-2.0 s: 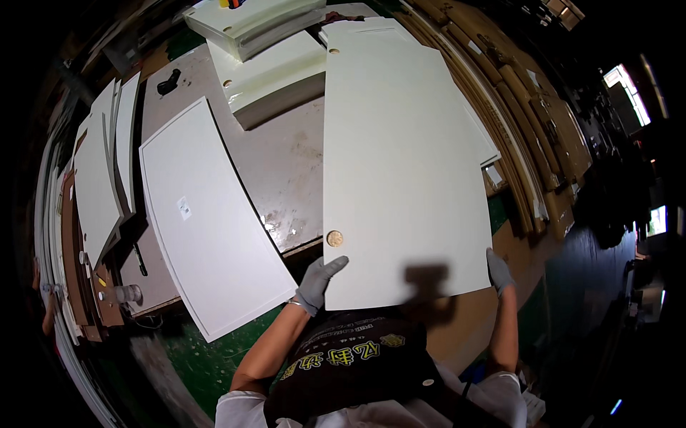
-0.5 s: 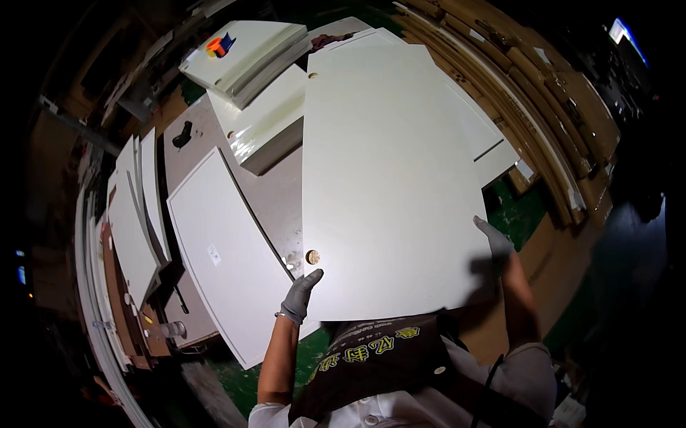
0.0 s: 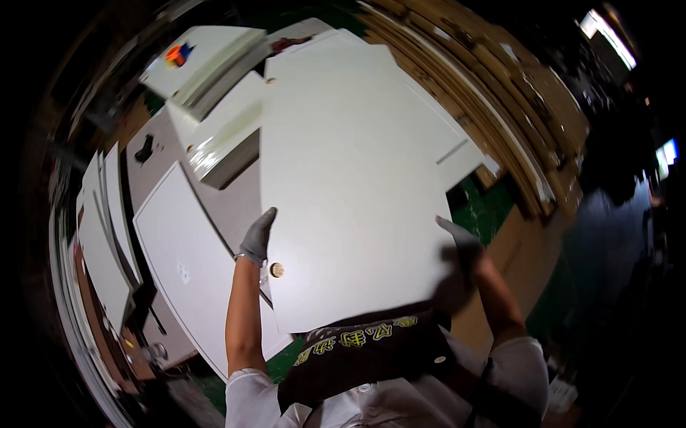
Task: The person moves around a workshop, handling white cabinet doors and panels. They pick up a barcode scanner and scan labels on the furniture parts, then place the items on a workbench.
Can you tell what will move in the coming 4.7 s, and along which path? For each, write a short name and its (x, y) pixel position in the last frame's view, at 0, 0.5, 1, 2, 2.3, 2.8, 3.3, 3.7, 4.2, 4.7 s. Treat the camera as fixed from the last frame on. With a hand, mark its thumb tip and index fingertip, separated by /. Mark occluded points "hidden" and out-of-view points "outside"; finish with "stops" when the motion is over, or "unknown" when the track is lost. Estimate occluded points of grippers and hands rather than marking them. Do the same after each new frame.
white cabinet door with hinge holes: (352, 182) (347, 170) (385, 158) (391, 116) (346, 102) (170, 212) (152, 292) (142, 282) (124, 272) (118, 260)
left hand: (272, 210)/(282, 208) (275, 199)/(275, 195) (318, 163)/(314, 151) (314, 137)/(308, 114) (241, 196)/(236, 145) (168, 333)/(153, 307) (177, 360)/(171, 348) (169, 353)/(165, 335) (172, 332)/(165, 319) (131, 307)/(131, 296)
right hand: (439, 218)/(429, 223) (438, 212)/(428, 226) (459, 191)/(442, 196) (456, 136)/(442, 140) (449, 107)/(434, 110) (294, 129)/(300, 128) (200, 203)/(211, 197) (181, 199)/(197, 201) (153, 206)/(165, 208) (224, 217)/(232, 212)

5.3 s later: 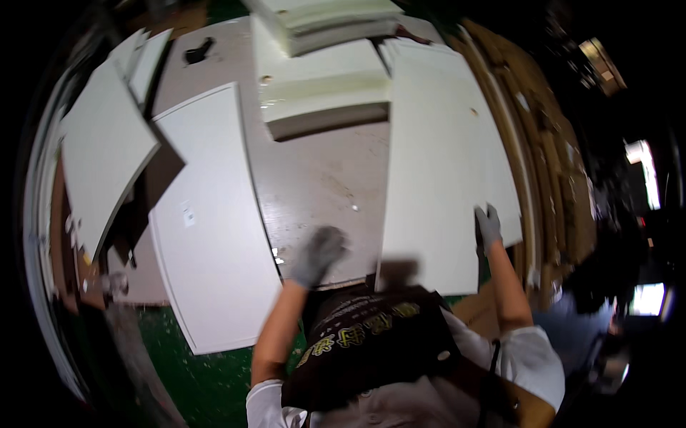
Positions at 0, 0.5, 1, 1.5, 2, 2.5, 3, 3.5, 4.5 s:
white cabinet door with hinge holes: (431, 166) (443, 180) (315, 141) (157, 199) (119, 153) (102, 139) (94, 152) stops
smaller white framed door with label: (502, 182) (502, 182) (502, 182) (502, 182) (502, 182) (502, 182) (502, 182) (457, 137) (454, 183)
left hand: (312, 231)/(328, 229) (412, 231)/(401, 224) (300, 282)/(292, 269) (150, 294)/(159, 281) (115, 245)/(123, 233) (110, 189)/(127, 187) (120, 204)/(127, 197) (419, 226)/(416, 219) (403, 275)/(383, 261)
right hand: (478, 208)/(486, 204) (481, 197)/(469, 199) (412, 174)/(411, 164) (181, 171)/(200, 161) (186, 132)/(193, 136) (181, 172)/(182, 156) (417, 172)/(416, 160) (499, 191)/(505, 187) (468, 229)/(459, 228)

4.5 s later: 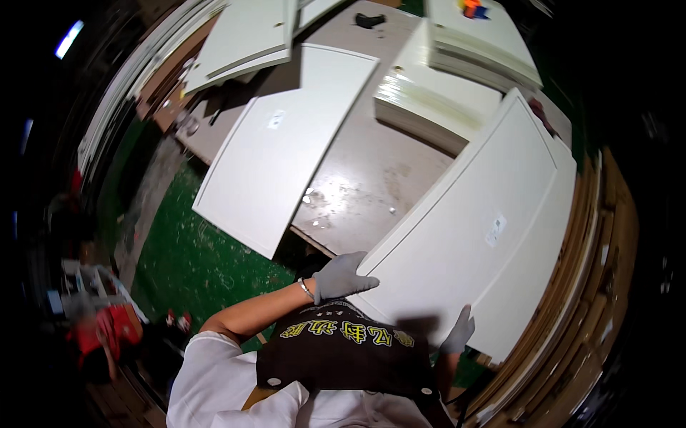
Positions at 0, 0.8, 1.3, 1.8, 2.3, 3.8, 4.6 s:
smaller white framed door with label: (472, 230) (251, 76) (247, 36) (228, 23) (238, 22) stops
left hand: (377, 283)/(375, 262) (212, 148)/(219, 144) (218, 85)/(220, 85) (225, 50)/(218, 40) (247, 61)/(244, 49) (289, 131)/(283, 115) (290, 134)/(284, 119)
right hand: (468, 307)/(462, 302) (304, 101)/(317, 107) (272, 72)/(280, 60) (322, 143)/(331, 129) (422, 209)/(433, 201) (384, 64)/(382, 47) (382, 25)/(378, 19)

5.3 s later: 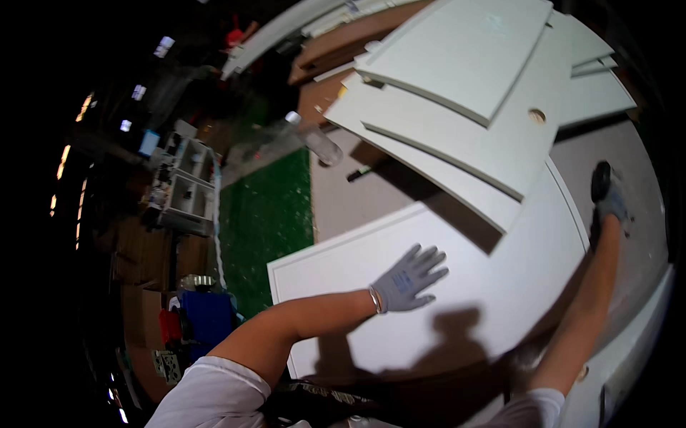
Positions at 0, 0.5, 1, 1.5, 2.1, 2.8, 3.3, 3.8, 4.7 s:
white cabinet door with hinge holes: (418, 163) (418, 163) (418, 163) (418, 163) (418, 163) (418, 163) (393, 144) (397, 139) (395, 113)
white cabinet door with hinge holes: (498, 144) (498, 144) (498, 144) (498, 144) (498, 144) (498, 144) (468, 168) (462, 160) (425, 120)
smaller white framed door with label: (466, 48) (466, 48) (466, 48) (466, 48) (466, 48) (466, 48) (447, 39) (451, 50) (445, 43)
black handheld barcode scanner: (600, 190) (546, 278) (391, 354) (398, 339) (373, 341) (372, 328) (357, 310) (350, 315) (346, 302)
left hand: (432, 295)/(446, 267) (434, 290)/(443, 264) (341, 360)/(358, 349) (285, 333)/(298, 328) (272, 253)/(285, 250) (307, 99)/(321, 105) (363, 121)/(373, 138) (361, 114)/(372, 130) (334, 82)/(343, 93)
right hand: (603, 190)/(608, 178) (584, 269)/(555, 253) (424, 360)/(412, 345) (421, 341)/(406, 327) (409, 355)/(400, 338) (407, 349)/(394, 328) (384, 345)/(382, 324) (377, 351)/(371, 325) (368, 334)/(375, 309)

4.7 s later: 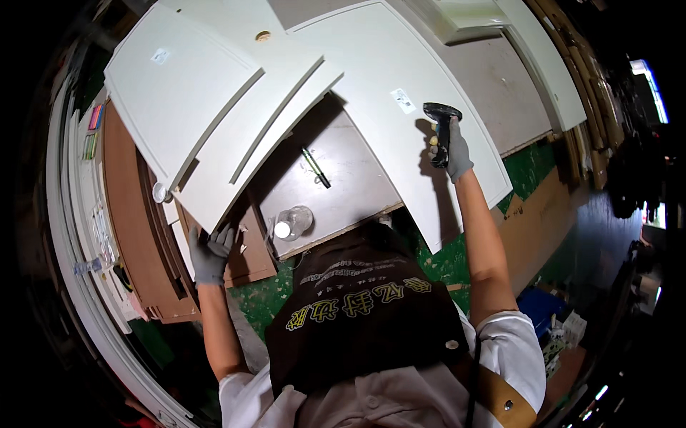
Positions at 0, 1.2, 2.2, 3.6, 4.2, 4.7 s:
white cabinet door with hinge holes: (214, 187) (197, 162) stops
white cabinet door with hinge holes: (257, 107) (248, 76) stops
smaller white framed door with label: (177, 86) (156, 78) stops
white framed door with hinge holes and label: (549, 59) (549, 59) (549, 62) (557, 97) (552, 85) (559, 88)
black handheld barcode scanner: (442, 131) (558, 162) (576, 105) (590, 133) (579, 146) (575, 105)
left hand: (192, 225)/(206, 218) (473, 181)/(466, 174) (542, 112)/(533, 111) (584, 160)/(582, 157) (527, 103)/(528, 116) (547, 106)/(547, 118)
right hand: (455, 117)/(432, 127) (564, 157)/(557, 152) (575, 103)/(572, 101) (592, 131)/(585, 128) (580, 146)/(574, 143) (575, 100)/(572, 101)

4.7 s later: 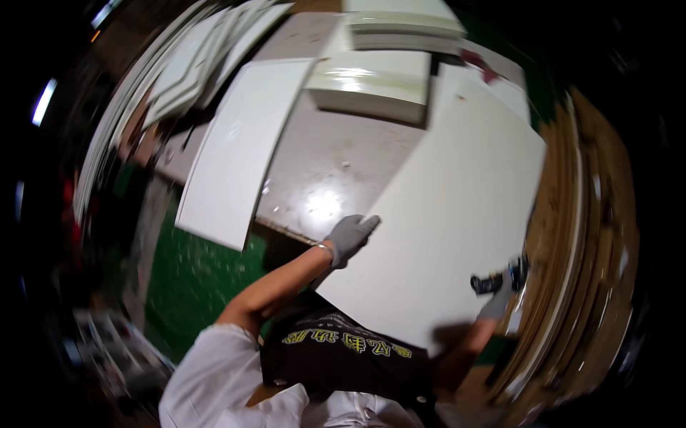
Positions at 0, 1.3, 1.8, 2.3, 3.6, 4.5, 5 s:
white framed door with hinge holes and label: (450, 219) (255, 182) (246, 163) (192, 150) (205, 135) (229, 163) (231, 173)
black handheld barcode scanner: (502, 279) (284, 184) (243, 150) (173, 131) (273, 159) (271, 175) (275, 205)
left hand: (376, 221)/(366, 236) (214, 204)/(213, 217) (231, 197)/(232, 213) (192, 166)/(210, 161) (159, 141)/(167, 135) (199, 182)/(202, 178) (193, 205)/(201, 203)
right hand: (506, 271)/(502, 271) (270, 176)/(286, 184) (236, 144)/(248, 146) (168, 120)/(178, 121) (272, 150)/(272, 158) (268, 165)/(274, 170) (271, 193)/(277, 198)

